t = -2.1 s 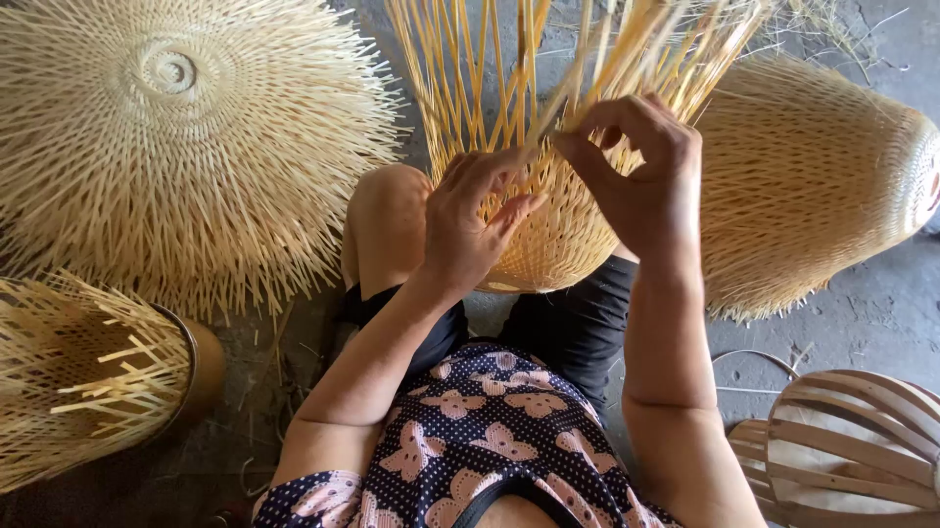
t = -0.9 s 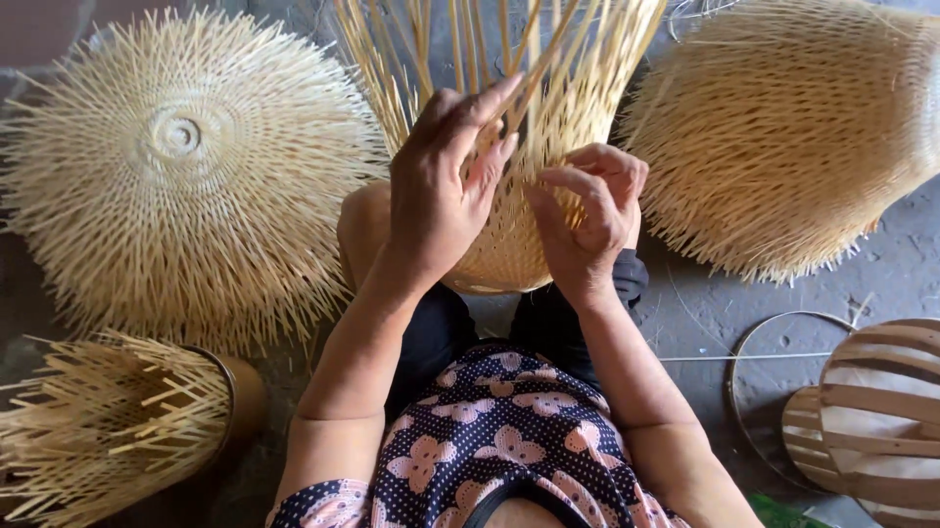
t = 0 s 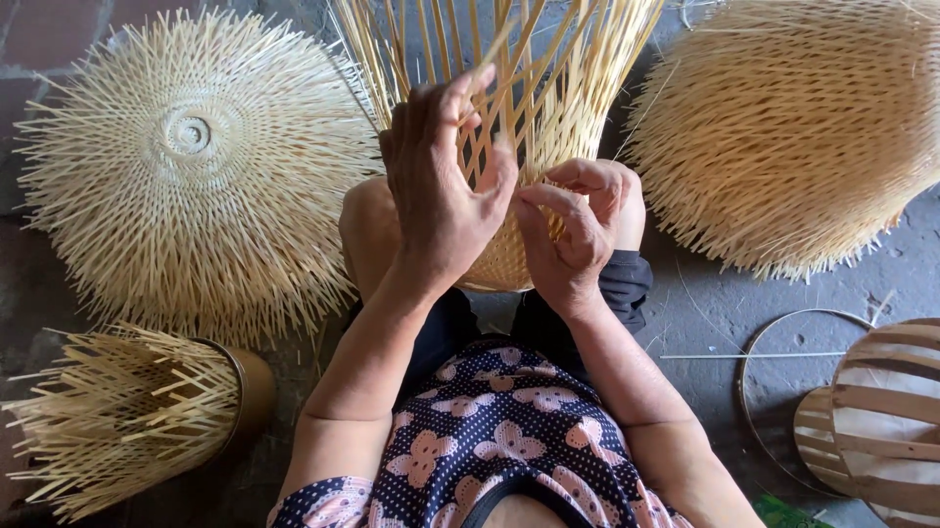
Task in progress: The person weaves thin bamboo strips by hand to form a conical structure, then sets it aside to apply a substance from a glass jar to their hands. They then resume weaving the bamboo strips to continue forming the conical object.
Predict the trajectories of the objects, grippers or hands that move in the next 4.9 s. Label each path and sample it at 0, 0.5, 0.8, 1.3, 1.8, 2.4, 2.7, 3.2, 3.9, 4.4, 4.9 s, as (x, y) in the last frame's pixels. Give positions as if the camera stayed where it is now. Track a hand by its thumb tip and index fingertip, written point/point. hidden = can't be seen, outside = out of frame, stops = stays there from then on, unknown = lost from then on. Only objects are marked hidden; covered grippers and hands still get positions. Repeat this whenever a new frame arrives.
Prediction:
partly woven conical bamboo basket: (517, 164) (521, 168) (523, 171) (520, 175) (522, 173) (521, 174) (515, 173) (507, 177) (493, 172) (479, 172) (480, 162)
left hand: (500, 136)/(484, 78) (510, 146)/(481, 99) (511, 151)/(482, 86) (525, 159)/(509, 146) (520, 142)/(488, 128) (508, 155)/(493, 113) (509, 143)/(488, 121) (499, 132)/(460, 74) (486, 198)/(470, 177) (489, 180)/(475, 175) (478, 181)/(475, 172)
right hand: (518, 203)/(527, 192) (562, 99)/(577, 55) (536, 127)/(559, 104) (539, 129)/(558, 116) (536, 136)/(563, 128) (522, 117)/(527, 55) (529, 117)/(543, 122) (508, 106)/(521, 113) (509, 124)/(520, 88) (501, 156)/(517, 132) (536, 73)/(530, 54)

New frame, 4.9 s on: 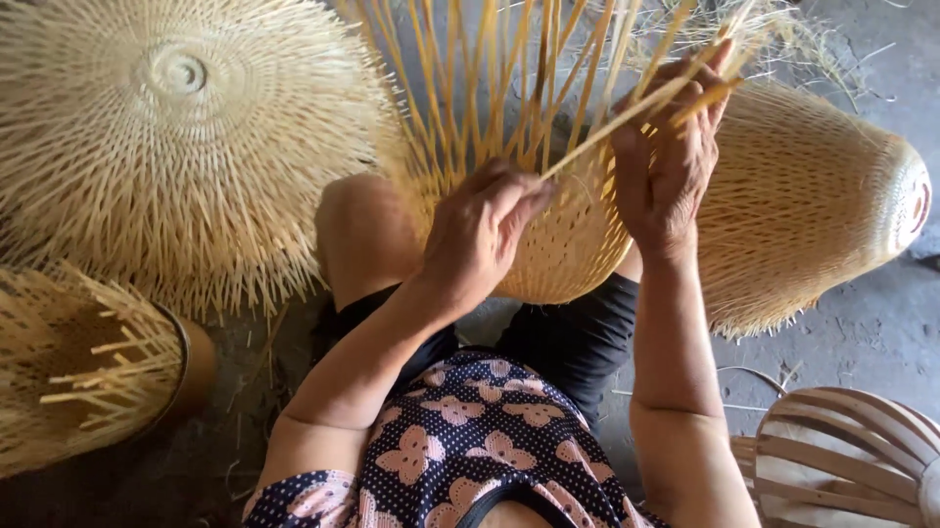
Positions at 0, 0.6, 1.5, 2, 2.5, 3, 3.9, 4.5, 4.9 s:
partly woven conical bamboo basket: (546, 179) (535, 189) (531, 196) (536, 200) (540, 199) (553, 203) (553, 197) (544, 199) (545, 198)
left hand: (539, 196)/(539, 187) (478, 165)/(477, 130) (519, 186)/(509, 144) (531, 194)/(516, 138) (533, 207)/(526, 153) (537, 203)/(541, 190) (536, 218)/(540, 220) (548, 229)/(545, 213) (551, 223)/(540, 204)
right hand: (624, 113)/(621, 94) (648, 112)/(632, 110) (644, 104)/(640, 108) (641, 111)/(637, 103) (653, 118)/(642, 93) (641, 107)/(640, 96) (571, 180)/(595, 142) (577, 232)/(591, 186) (605, 178)/(620, 156)

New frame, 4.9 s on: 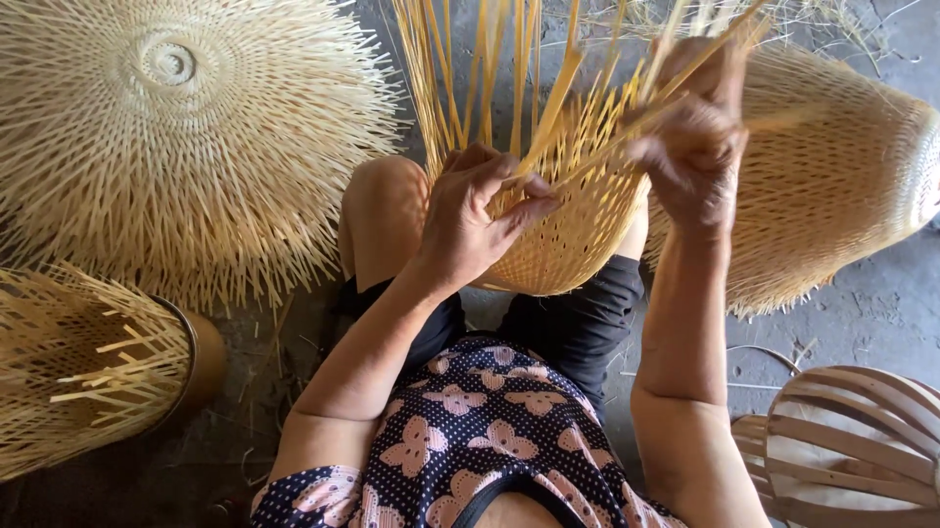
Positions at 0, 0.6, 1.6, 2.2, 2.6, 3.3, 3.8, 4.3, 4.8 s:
left hand: (553, 205)/(541, 186) (545, 209)/(545, 194) (550, 206)/(533, 183) (565, 210)/(557, 200) (561, 210)/(558, 197) (539, 206)/(548, 209) (538, 203)/(550, 214) (558, 210)/(547, 196) (546, 193)/(539, 186)
right hand: (610, 155)/(626, 130) (598, 118)/(621, 101) (587, 202)/(603, 163) (643, 78)/(646, 64) (630, 88)/(641, 87) (582, 162)/(596, 133) (564, 175)/(588, 145) (608, 174)/(614, 134) (633, 91)/(632, 88)

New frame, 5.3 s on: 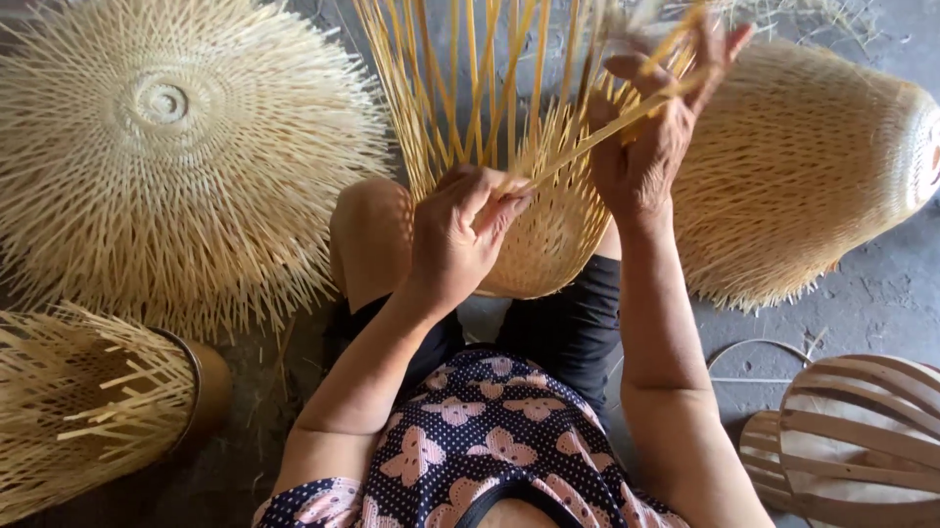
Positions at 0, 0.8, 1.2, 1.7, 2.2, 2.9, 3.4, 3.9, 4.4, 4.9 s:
left hand: (528, 195)/(516, 184) (513, 214)/(507, 208) (516, 209)/(516, 215) (528, 209)/(510, 197) (523, 206)/(506, 207) (532, 211)/(505, 161) (527, 212)/(519, 209) (527, 209)/(522, 205) stops
right hand: (605, 93)/(607, 78) (546, 139)/(578, 120) (524, 161)/(555, 122) (548, 202)/(564, 171) (588, 96)/(599, 91) (603, 86)/(602, 73) (559, 148)/(585, 103) (546, 164)/(568, 130) (583, 132)/(603, 110) (583, 126)/(604, 68)

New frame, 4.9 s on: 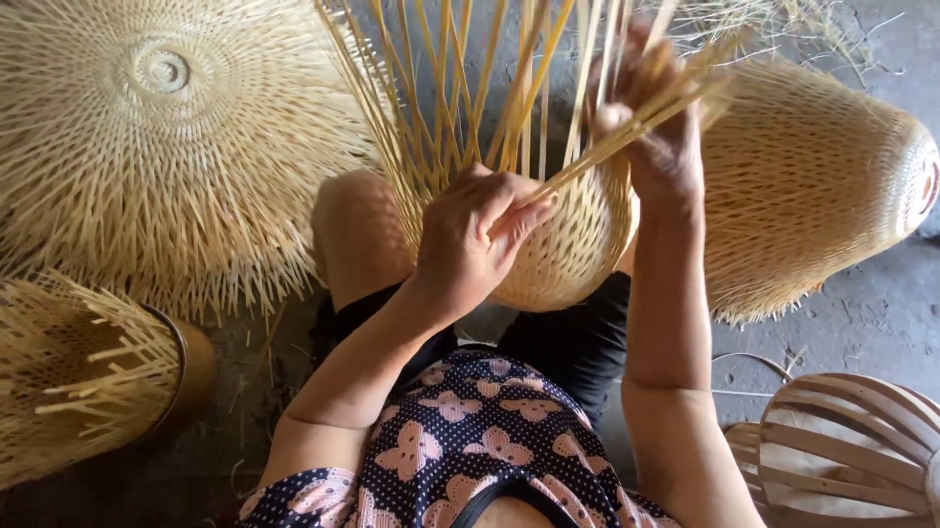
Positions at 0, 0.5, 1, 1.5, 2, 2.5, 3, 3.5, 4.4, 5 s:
partly woven conical bamboo basket: (532, 185) (534, 186) (528, 188) (535, 187) (512, 181) (520, 183) stops
left hand: (548, 207)/(536, 199) (542, 219)/(542, 224) (546, 219)/(544, 220) (546, 219)/(526, 211) (513, 163)/(490, 118) (516, 198)/(487, 133) (530, 212)/(514, 174) (526, 207)/(515, 202) (533, 209)/(521, 200) (536, 211)/(518, 202)
right hand: (607, 130)/(632, 74) (575, 164)/(611, 121) (556, 183)/(572, 144) (632, 115)/(654, 102) (641, 66)/(635, 48) (611, 73)/(608, 75) (592, 80)/(607, 54) (547, 138)/(583, 106) (550, 163)/(572, 114) (576, 189)/(597, 160)

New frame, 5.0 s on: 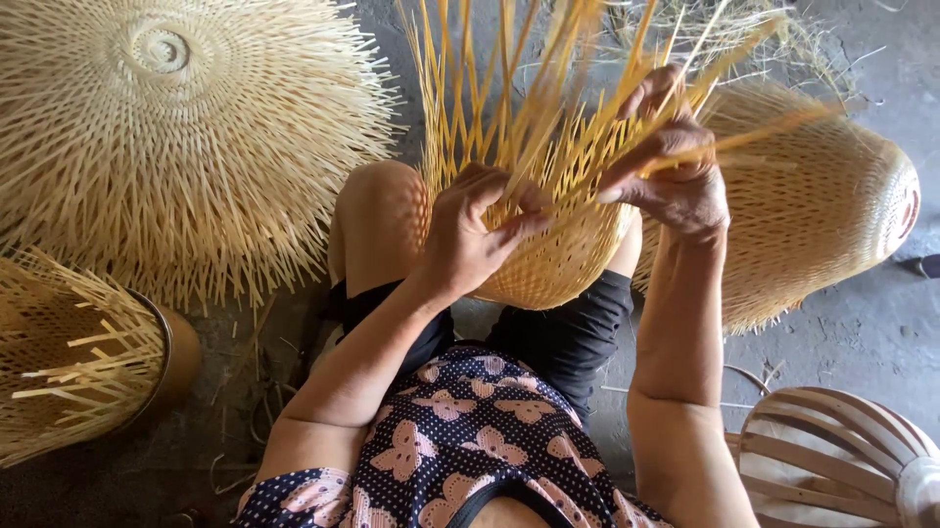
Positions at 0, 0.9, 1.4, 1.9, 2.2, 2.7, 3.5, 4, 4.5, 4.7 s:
left hand: (549, 220)/(533, 210) (562, 221)/(545, 213) (548, 225)/(551, 223) (558, 233)/(542, 217) (564, 231)/(537, 215) (553, 220)/(545, 220) (548, 223)/(546, 219) (553, 224)/(540, 215) stops
right hand: (592, 202)/(616, 174) (640, 108)/(638, 95) (597, 159)/(615, 138) (575, 203)/(597, 176) (623, 137)/(644, 135) (619, 131)/(644, 111) (540, 190)/(565, 143) (565, 200)/(584, 173) (620, 111)/(640, 125) (656, 87)/(650, 108)

